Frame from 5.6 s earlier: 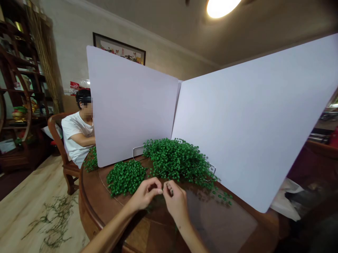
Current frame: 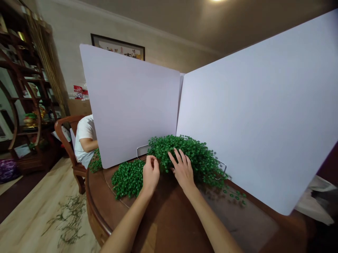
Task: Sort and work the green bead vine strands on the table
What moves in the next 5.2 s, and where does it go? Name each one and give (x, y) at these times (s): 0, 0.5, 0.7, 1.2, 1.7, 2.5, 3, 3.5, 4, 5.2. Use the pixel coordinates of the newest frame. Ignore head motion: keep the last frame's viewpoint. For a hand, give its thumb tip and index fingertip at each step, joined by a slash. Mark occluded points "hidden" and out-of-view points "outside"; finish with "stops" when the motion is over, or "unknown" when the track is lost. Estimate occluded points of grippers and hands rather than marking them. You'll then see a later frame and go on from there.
left hand: (156, 160)/(158, 161) (170, 178)/(166, 173) (168, 172)/(168, 171) (163, 168)/(168, 159) (167, 164)/(170, 164) (180, 185)/(180, 183) (174, 179)/(178, 181) (164, 176)/(169, 180) (151, 173)/(156, 176) (171, 161)/(166, 153)
right hand: (175, 165)/(169, 152) (178, 151)/(178, 142) (180, 155)/(176, 146) (180, 164)/(175, 172) (177, 168)/(174, 171) (177, 165)/(172, 160) (178, 165)/(173, 160) (179, 165)/(173, 160) (179, 165)/(173, 161) (178, 160)/(177, 158)

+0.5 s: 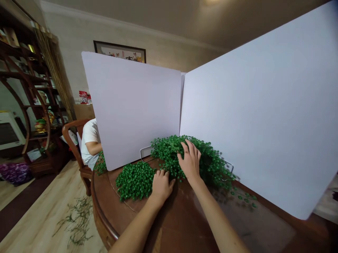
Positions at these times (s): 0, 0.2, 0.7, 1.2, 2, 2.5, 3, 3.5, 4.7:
left hand: (174, 179)/(170, 175) (172, 174)/(171, 173) (166, 169)/(171, 160) (170, 166)/(174, 166) (184, 187)/(184, 185) (178, 181)/(182, 183) (168, 178)/(173, 182) (154, 175)/(159, 177) (174, 163)/(169, 155)
right hand: (181, 152)/(181, 143) (183, 156)/(179, 147) (184, 166)/(179, 173) (180, 170)/(178, 172) (181, 166)/(176, 161) (182, 166)/(176, 161) (182, 166)/(176, 161) (183, 166)/(176, 162) (182, 161)/(180, 159)

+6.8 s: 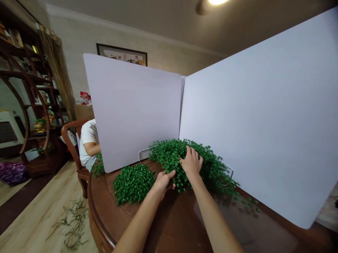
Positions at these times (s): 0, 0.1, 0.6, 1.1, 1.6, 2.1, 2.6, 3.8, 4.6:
green bead vine strand: hidden hidden hidden hidden hidden (172, 160) (173, 154) (185, 100) (163, 153)
left hand: (177, 169)/(173, 175) (176, 170)/(173, 174) (163, 166)/(164, 167) (183, 159)/(183, 148) (176, 154)/(171, 152) (180, 155)/(176, 156) (183, 141)/(178, 145) (155, 64)/(158, 77) (148, 130)/(146, 135)
right hand: (182, 155)/(186, 147) (182, 155)/(187, 147) (184, 153)/(186, 148) (184, 157)/(190, 146) (181, 157)/(183, 145) (181, 156)/(183, 148) (181, 153)/(192, 145) (186, 157)/(194, 155) (180, 145)/(172, 142)

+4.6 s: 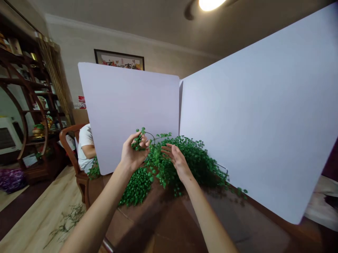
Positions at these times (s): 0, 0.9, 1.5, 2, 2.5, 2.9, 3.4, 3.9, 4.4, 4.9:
green bead vine strand: (155, 155) (167, 189) (167, 191) (167, 190) (169, 187) (169, 187) (169, 188) (170, 188) (172, 186) (163, 183)
left hand: (141, 133)/(139, 138) (153, 169)/(159, 171) (135, 161)/(131, 158) (100, 135)/(96, 131) (102, 136)/(98, 131) (101, 135)/(97, 130) (100, 134)/(96, 130) (146, 158)/(147, 153) (165, 170)/(161, 171) (148, 169)/(149, 171)
right hand: (173, 147)/(166, 144) (163, 166)/(167, 173) (165, 167)/(169, 171) (164, 167)/(167, 171) (166, 164)/(169, 168) (166, 164)/(169, 169) (166, 165)/(169, 169) (165, 165)/(167, 168) (168, 167)/(170, 164) (183, 154)/(166, 159)

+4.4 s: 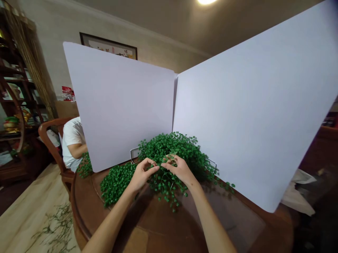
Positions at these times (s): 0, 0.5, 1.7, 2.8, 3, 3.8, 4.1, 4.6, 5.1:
green bead vine strand: (166, 183) (158, 180) (169, 228) (169, 235) (170, 234) (175, 236) (175, 237) (173, 230) (173, 215)
left hand: (159, 167)/(155, 167) (142, 166)/(143, 169) (162, 210)/(162, 220) (164, 227)/(169, 216) (165, 230)/(168, 216) (166, 247)/(169, 230) (163, 235)/(165, 226) (158, 228)/(163, 221) (159, 224)/(157, 199)
right hand: (162, 163)/(165, 160) (179, 150)/(161, 156) (195, 229)/(191, 219) (167, 227)/(165, 218) (172, 224)/(169, 217) (180, 229)/(177, 217) (181, 235)/(180, 217) (176, 228)/(172, 219) (165, 234)/(169, 214)

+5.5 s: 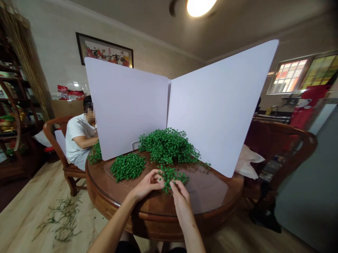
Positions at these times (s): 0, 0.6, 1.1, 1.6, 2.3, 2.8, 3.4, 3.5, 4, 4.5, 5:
green bead vine strand: (171, 178) (169, 179) (169, 179) (170, 180) (170, 180) (168, 179) (167, 184) (167, 185) (167, 186) (164, 185) (163, 187)
left hand: (163, 185)/(163, 175) (162, 184)/(162, 183) (161, 178)/(158, 180) (162, 181)/(161, 182) (159, 186)/(159, 186) (162, 178)/(160, 182) (164, 180)/(164, 185) (163, 180)/(163, 186) (163, 181)/(162, 186) (164, 185)/(160, 188) (164, 184)/(162, 189)
right hand: (171, 183)/(169, 183) (170, 183)/(169, 183) (170, 185)/(168, 185) (176, 181)/(175, 182) (170, 186)/(164, 186) (168, 181)/(164, 178) (165, 180)/(161, 178) (166, 182)/(163, 181) (166, 184)/(163, 182) (166, 184)/(162, 183) (165, 168)/(162, 165)

